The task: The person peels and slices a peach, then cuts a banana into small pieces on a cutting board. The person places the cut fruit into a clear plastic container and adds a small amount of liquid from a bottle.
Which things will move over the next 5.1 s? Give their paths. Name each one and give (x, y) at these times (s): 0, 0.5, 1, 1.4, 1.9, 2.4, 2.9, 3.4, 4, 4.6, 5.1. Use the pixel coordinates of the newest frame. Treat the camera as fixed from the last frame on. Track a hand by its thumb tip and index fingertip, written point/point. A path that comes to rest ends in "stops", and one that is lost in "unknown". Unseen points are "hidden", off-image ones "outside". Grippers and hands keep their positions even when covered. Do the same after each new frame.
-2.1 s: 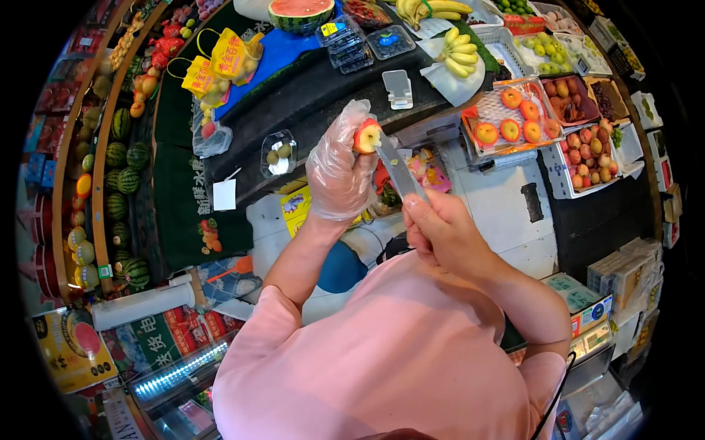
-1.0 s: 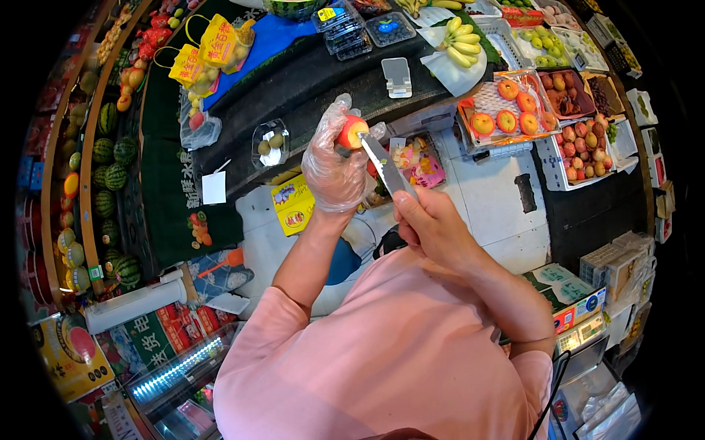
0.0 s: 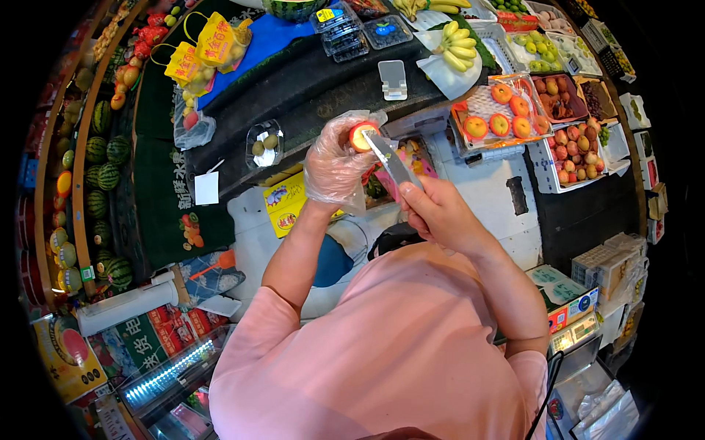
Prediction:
red peach: (363, 137) (370, 148) (374, 153) (372, 148) (359, 142) (354, 138) (353, 132) (368, 137) (399, 171) (415, 130) (518, 185)
long fruit knife with wooden handle: (397, 169) (412, 173) (417, 178) (407, 173) (402, 168) (404, 161) (418, 137) (364, 155) (409, 133) (452, 153) (517, 205)
left hand: (381, 150)/(363, 119) (386, 169)/(379, 129) (387, 177)/(389, 141) (386, 169)/(380, 131) (376, 157)/(363, 125) (373, 153)/(357, 122) (370, 160)/(355, 122) (383, 156)/(361, 123) (404, 178)/(401, 131) (400, 104)/(424, 117) (518, 144)/(530, 183)
right hand: (405, 185)/(412, 209) (422, 188)/(432, 211) (433, 193)/(442, 216) (424, 189)/(434, 192) (412, 185)/(426, 189) (418, 182)/(427, 186) (423, 159)/(424, 150) (408, 174)/(400, 142) (446, 160)/(441, 128) (440, 182)/(453, 165) (498, 232)/(510, 228)

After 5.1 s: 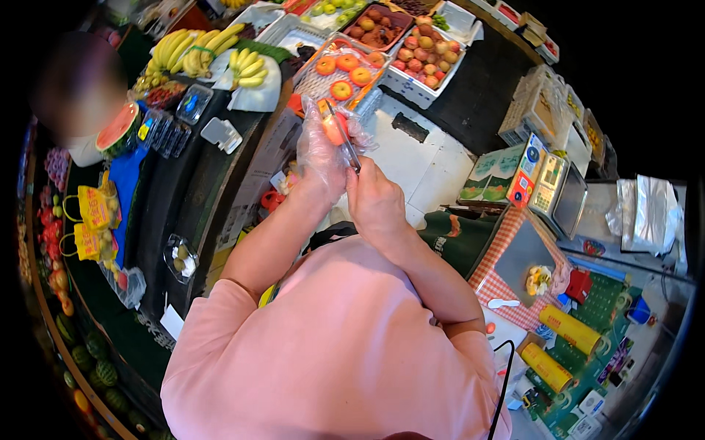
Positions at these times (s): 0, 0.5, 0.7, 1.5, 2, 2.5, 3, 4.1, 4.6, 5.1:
red peach: (334, 129) (496, 163) (526, 172) (595, 239) (588, 277) (575, 284) (549, 275) (541, 262) hidden hidden
long fruit knife with wooden handle: (346, 143) (494, 175) (517, 184) (591, 252) (581, 285) (569, 287) (546, 281) (546, 300) (549, 292) (542, 305)
left hand: (305, 102)/(341, 117) (497, 126)/(502, 154) (534, 139)/(528, 162) (609, 219)/(598, 246) (603, 265)/(588, 280) (589, 278)/(575, 286) (563, 272)/(552, 276) (551, 261)/(544, 264) (542, 283)/(542, 271) (556, 285)/(553, 277)
right hand: (351, 176)/(358, 165) (483, 201)/(491, 194) (508, 202)/(513, 198) (584, 255)/(574, 260) (574, 286)/(566, 285) (564, 287)/(558, 288) (543, 282)/(535, 282) (539, 303)/(536, 305) (542, 295)/(539, 296) (538, 305)/(533, 307)

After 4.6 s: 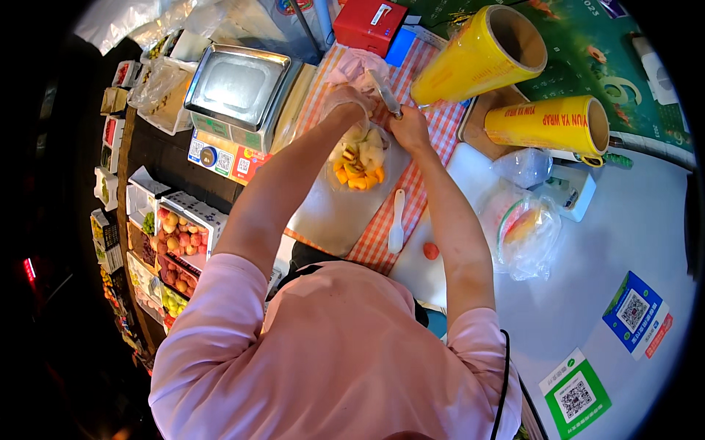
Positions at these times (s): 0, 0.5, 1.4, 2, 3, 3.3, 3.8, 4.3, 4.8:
red peach: hidden hidden (341, 177) (327, 189) (344, 181) (341, 171) (339, 175) (337, 166) (347, 172)
long fruit knife with wooden handle: (387, 95) (407, 129) (372, 190) (345, 199) (359, 196) (354, 185) (351, 185) (349, 182) (365, 175)
left hand: (375, 103)/(357, 98) (366, 98)/(355, 101) (344, 171)/(338, 167) (299, 164)/(334, 166) (322, 145)/(351, 162) (317, 145)/(343, 158) (324, 149)/(356, 157) (326, 146)/(348, 160) (342, 145)/(352, 159)
right hand: (392, 116)/(395, 116) (404, 148)/(410, 150) (377, 216)/(382, 212) (346, 229)/(355, 231) (355, 221)/(357, 226) (350, 214)/(359, 213) (349, 205)/(354, 215) (345, 193)/(349, 204) (364, 184)/(362, 195)

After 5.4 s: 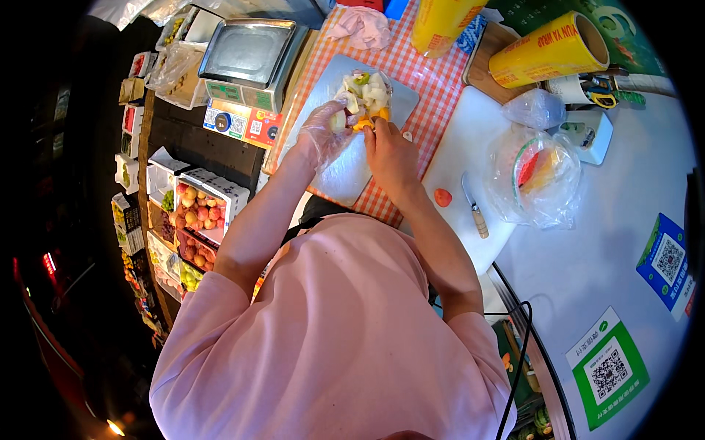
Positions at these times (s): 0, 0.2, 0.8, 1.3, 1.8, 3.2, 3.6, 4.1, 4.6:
red peach: (339, 121) (337, 126) (323, 163) (314, 175) hidden (317, 184) (314, 175) (312, 165) (319, 152)
long fruit knife with wooden handle: (365, 111) (342, 112) (330, 147) (347, 159) (355, 167) (343, 164) (336, 169) (342, 159) (333, 154)
left hand: (344, 97)/(352, 99) (336, 103)/(348, 105) (321, 144)/(333, 142) (317, 155)/(324, 155) (355, 95)/(349, 96) (327, 164)/(335, 159) (342, 175)/(346, 167) (303, 145)/(322, 156) (301, 132)/(319, 138)
right hand: (366, 131)/(376, 128) (359, 137)/(366, 126) (356, 168)/(353, 154) (358, 178)/(363, 173) (357, 180)/(366, 177) (351, 170)/(345, 188) (347, 174)/(343, 191) (343, 177)/(349, 192) (335, 176)/(338, 190)

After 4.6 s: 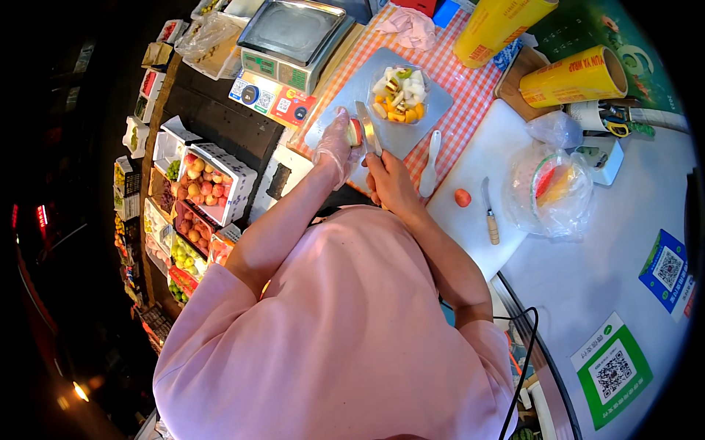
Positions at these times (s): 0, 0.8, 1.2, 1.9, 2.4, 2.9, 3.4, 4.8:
red peach: (354, 132) (361, 132) (373, 116) (377, 104) (381, 93) (382, 95) (381, 96) hidden
long fruit knife with wooden handle: (370, 133) (368, 129) (383, 123) (425, 97) (398, 101) (399, 98) (391, 105) (429, 101)
left hand: (340, 108)/(355, 119) (348, 107)/(369, 122) (370, 91)/(373, 114) (405, 84)/(394, 93) (370, 67)/(390, 85) (373, 68)/(393, 81) (367, 68)/(386, 84) (400, 72)/(389, 85)
right hand: (370, 155)/(367, 170) (366, 148)/(366, 167) (379, 137)/(380, 149) (418, 110)/(419, 124) (392, 124)/(395, 136) (390, 122)/(391, 138) (384, 122)/(383, 138) (421, 113)/(418, 126)

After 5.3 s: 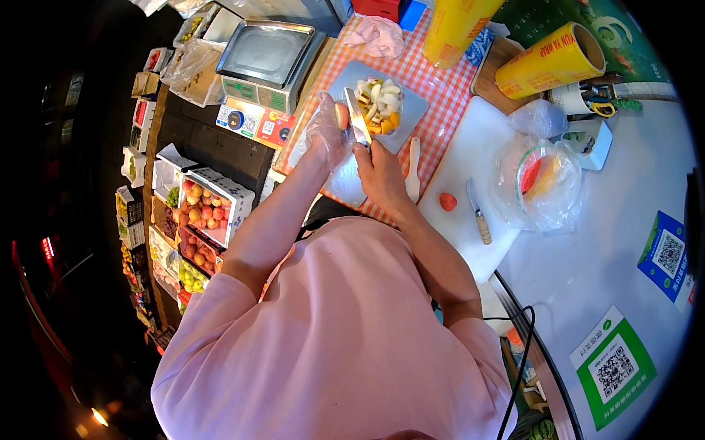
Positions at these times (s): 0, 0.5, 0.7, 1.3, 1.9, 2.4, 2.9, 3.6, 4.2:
red peach: (342, 115) (340, 121) (342, 123) (346, 120) (350, 119) (354, 116) stops
left hand: (322, 94)/(343, 113) (316, 97)/(343, 111) (318, 98)/(346, 110) (330, 99)/(351, 113) (337, 97)/(357, 110) (343, 98)/(362, 109) (359, 107)/(367, 105) (352, 94)/(373, 105) (367, 108)/(373, 113)
right hand: (357, 147)/(364, 157) (347, 145)/(355, 156) (347, 155)/(353, 165) (355, 146)/(350, 158) (356, 141)/(356, 155) (358, 134)/(360, 151) (359, 136)/(362, 150) (364, 130)/(361, 147) (368, 132)/(365, 149)

